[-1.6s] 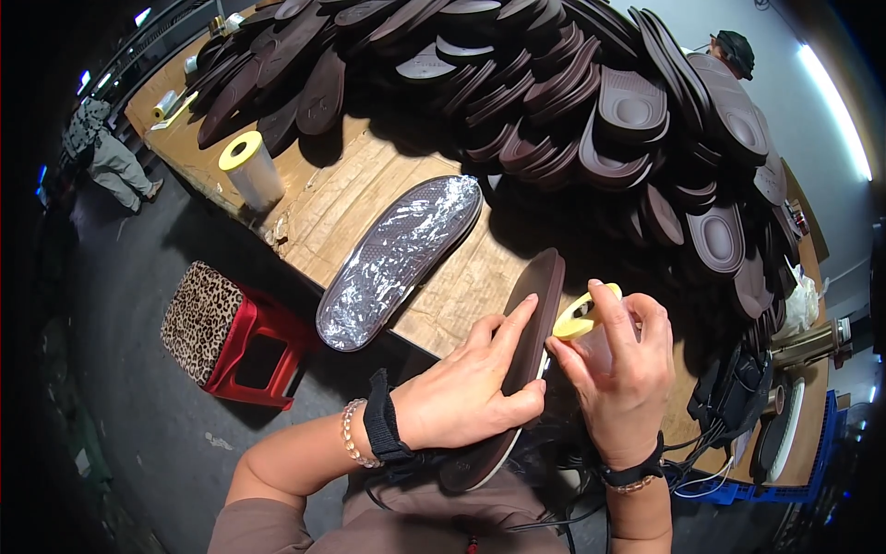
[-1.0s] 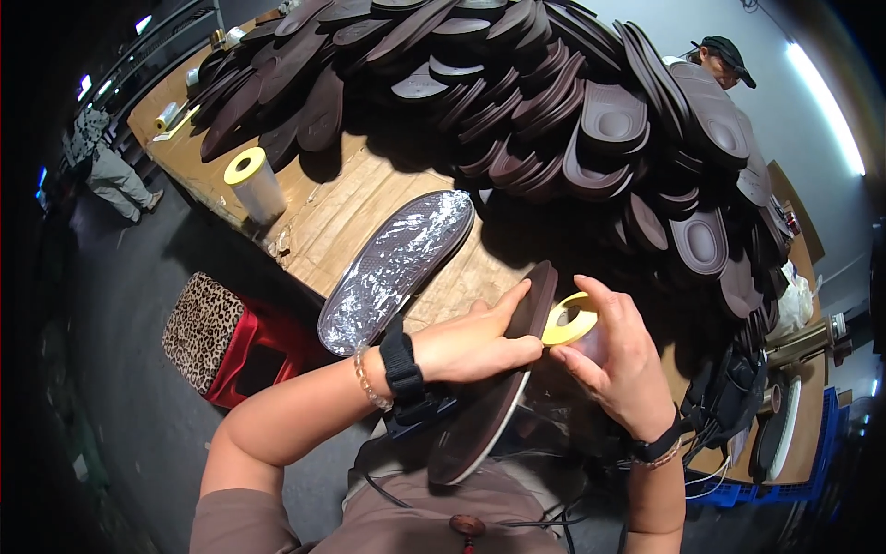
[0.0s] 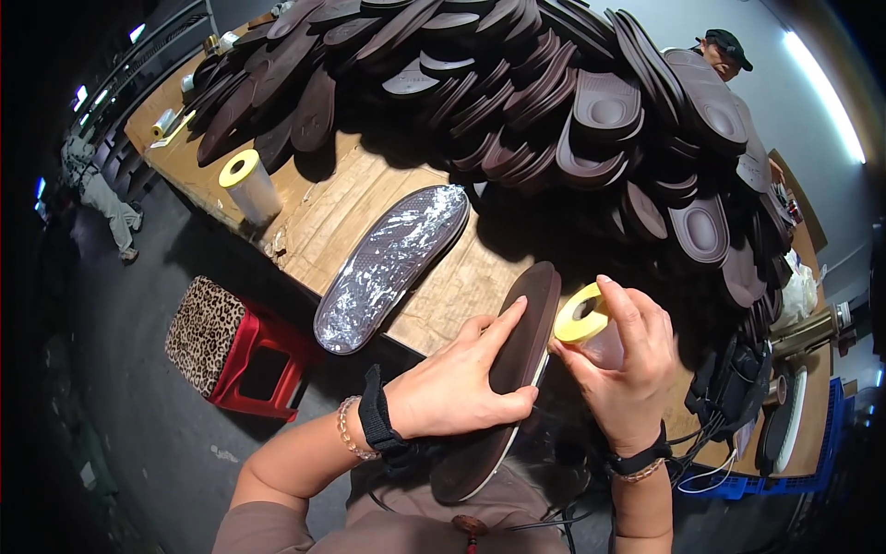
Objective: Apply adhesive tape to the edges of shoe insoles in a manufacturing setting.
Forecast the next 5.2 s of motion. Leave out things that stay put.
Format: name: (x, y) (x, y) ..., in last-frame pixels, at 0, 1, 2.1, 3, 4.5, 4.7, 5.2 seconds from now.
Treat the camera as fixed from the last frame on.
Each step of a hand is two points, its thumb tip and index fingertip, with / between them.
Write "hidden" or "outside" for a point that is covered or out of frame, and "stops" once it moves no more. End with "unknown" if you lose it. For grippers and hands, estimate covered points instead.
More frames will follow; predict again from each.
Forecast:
dark brown shoe sole: (507, 381) hidden (505, 380) (508, 396) (478, 415) (473, 420) (480, 424)
roll of yellow tape with clear film: (592, 325) hidden (602, 348) (599, 338) (578, 351) (574, 361) (620, 317)

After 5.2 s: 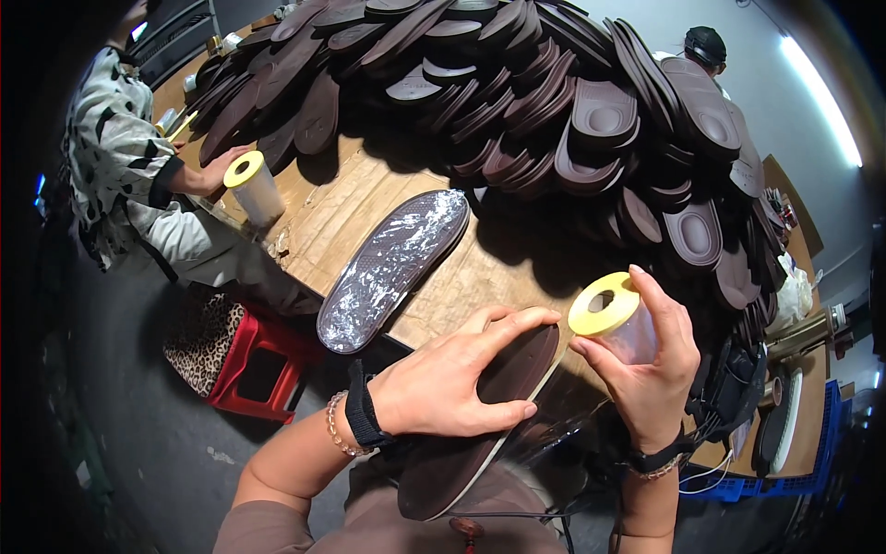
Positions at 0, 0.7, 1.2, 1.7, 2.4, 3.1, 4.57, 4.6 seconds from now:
dark brown shoe sole: (479, 421) (480, 423) (519, 433) (512, 437) (504, 441) (675, 513) (584, 420) (584, 421)
roll of yellow tape with clear film: (613, 317) (605, 317) (641, 344) (667, 379) (648, 360) (843, 410) (732, 387) (731, 390)
left hand: (526, 414)/(551, 312) (529, 410)/(552, 316) (550, 429)/(573, 335) (540, 454)/(556, 341) (540, 455)/(554, 344) outside/(773, 356) (590, 488)/(656, 379) (589, 491)/(656, 383)
right hand: (578, 344)/(634, 268) (569, 341)/(624, 266) (579, 400)/(677, 259) (591, 414)/(716, 320) (587, 384)/(686, 300) (745, 538)/(872, 284) (661, 417)/(781, 332) (659, 419)/(779, 335)

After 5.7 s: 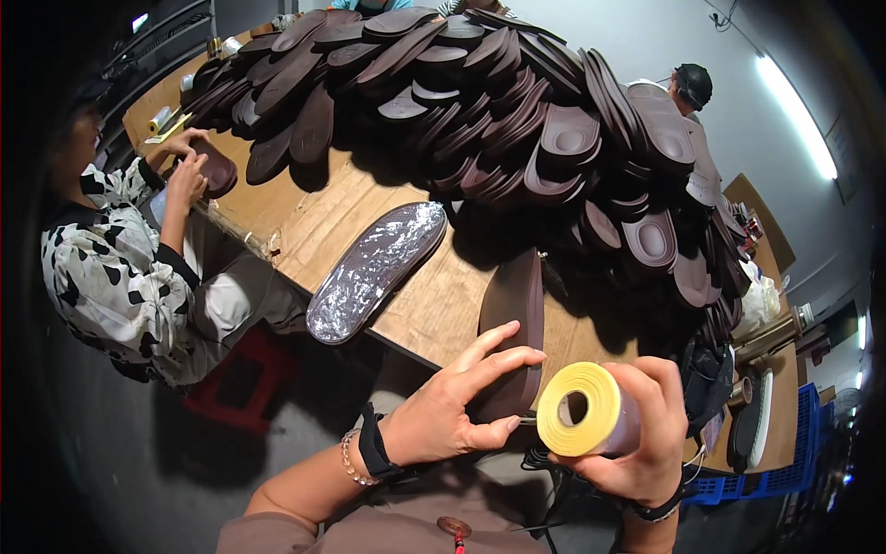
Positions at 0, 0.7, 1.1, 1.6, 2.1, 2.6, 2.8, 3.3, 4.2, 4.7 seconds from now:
dark brown shoe sole: (512, 339) (510, 336) (508, 341) (513, 334) (512, 336) (512, 337) (505, 334) (501, 324) stops
roll of yellow tape with clear film: (590, 413) (594, 350) (584, 356) (621, 374) (605, 350) (586, 359) (559, 371) (543, 376) (548, 343) (542, 344)
left hand: (513, 428)/(538, 356) (512, 433)/(537, 357) (511, 435)/(536, 364) (517, 430)/(540, 350) (517, 432)/(539, 351) (511, 433)/(536, 363) (504, 419)/(514, 377) (488, 405)/(500, 342) (489, 406)/(497, 331) (492, 384)/(474, 310)
right hand: (555, 457)/(610, 371) (563, 375)/(619, 311) (557, 382)/(609, 321) (562, 400)/(669, 341) (563, 369)/(636, 315) (553, 383)/(615, 324) (533, 393)/(585, 337) (517, 409)/(557, 337) (523, 366)/(568, 306) (516, 369)/(562, 306)

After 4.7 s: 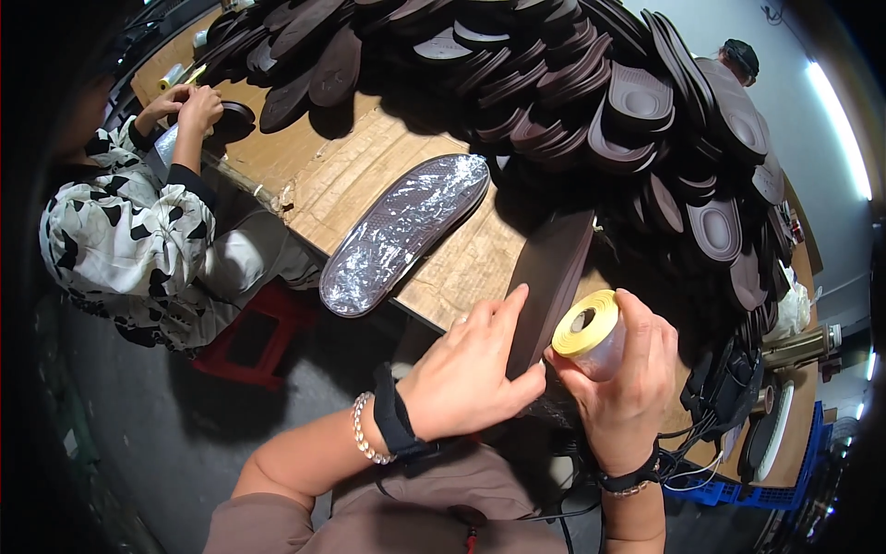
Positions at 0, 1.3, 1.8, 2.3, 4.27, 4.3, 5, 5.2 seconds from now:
dark brown shoe sole: (547, 296) hidden (549, 291) (534, 297) (544, 316) (544, 316) (548, 309) (547, 309)
roll of yellow tape with clear film: (594, 334) (606, 297) (603, 297) (593, 287) (608, 286) (608, 286) (621, 280) (618, 279)
right hand: (559, 357)/(623, 292) (567, 321)/(623, 249) (568, 317)/(620, 250) (561, 305)/(612, 235) (586, 309)/(625, 243) (586, 309)/(625, 243) (592, 300)/(639, 237) (589, 298)/(635, 237)

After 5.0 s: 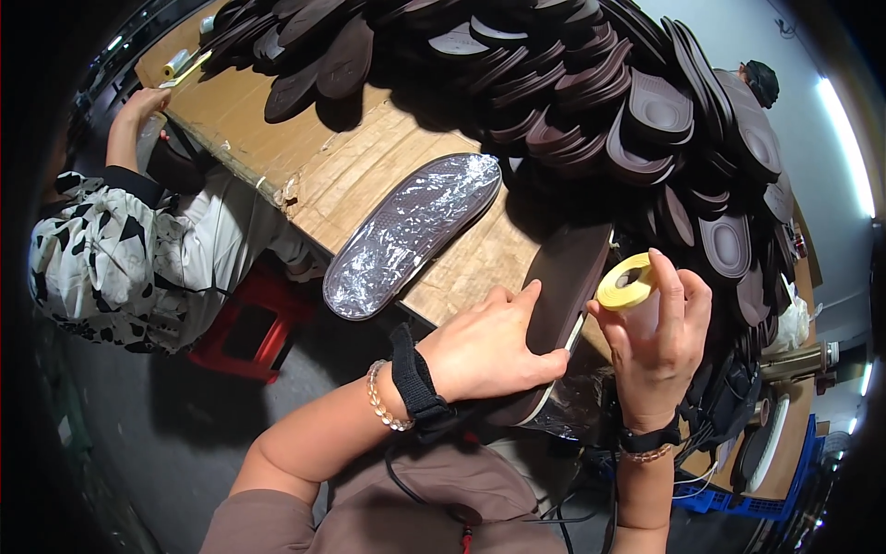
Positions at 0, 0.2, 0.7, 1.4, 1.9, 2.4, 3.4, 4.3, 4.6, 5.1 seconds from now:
dark brown shoe sole: (556, 319) (555, 318) (553, 319) (546, 317) (535, 310) (533, 311) (527, 312) (532, 312) (539, 305) (542, 307)
roll of yellow tape with clear film: (633, 294) (629, 293) (626, 292) (618, 281) (608, 281) (605, 280) (601, 281) (605, 283) (607, 279) (633, 274)
left hand: (561, 359)/(526, 285) (560, 359)/(526, 285) (563, 355)/(528, 285) (570, 306)/(523, 253) (554, 292)/(587, 205) (568, 248)/(579, 212) (580, 233)/(581, 211) (552, 272)/(571, 255) (535, 318)/(570, 247) (555, 327)/(564, 246)
right hand: (602, 311)/(654, 253) (598, 310)/(649, 252) (596, 310)/(645, 250) (589, 297)/(641, 239) (575, 295)/(633, 239) (570, 298)/(628, 238) (563, 299)/(624, 237) (569, 299)/(628, 242) (566, 298)/(629, 230) (589, 302)/(640, 218)

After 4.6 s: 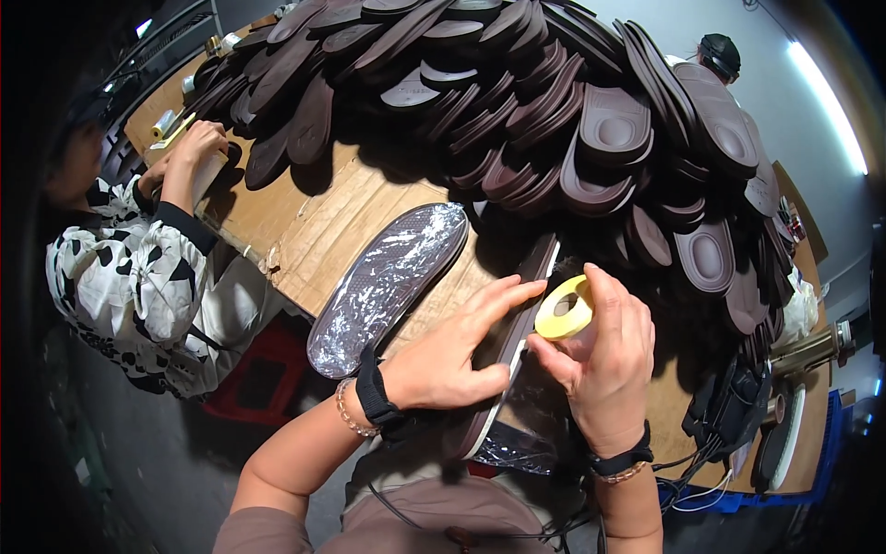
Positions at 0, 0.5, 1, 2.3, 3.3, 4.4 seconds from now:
roll of yellow tape with clear film: (573, 317) (598, 310) (583, 292) (593, 286) stops
left hand: (506, 362)/(535, 288) (525, 369)/(531, 286) (527, 374)/(536, 290) (537, 338)/(518, 257) (539, 306)/(508, 247) (546, 312)/(512, 253)
right hand: (536, 339)/(590, 265) (558, 342)/(598, 252) (561, 316)/(593, 242) (567, 299)/(604, 246) (566, 293)/(600, 237) (574, 294)/(601, 233)

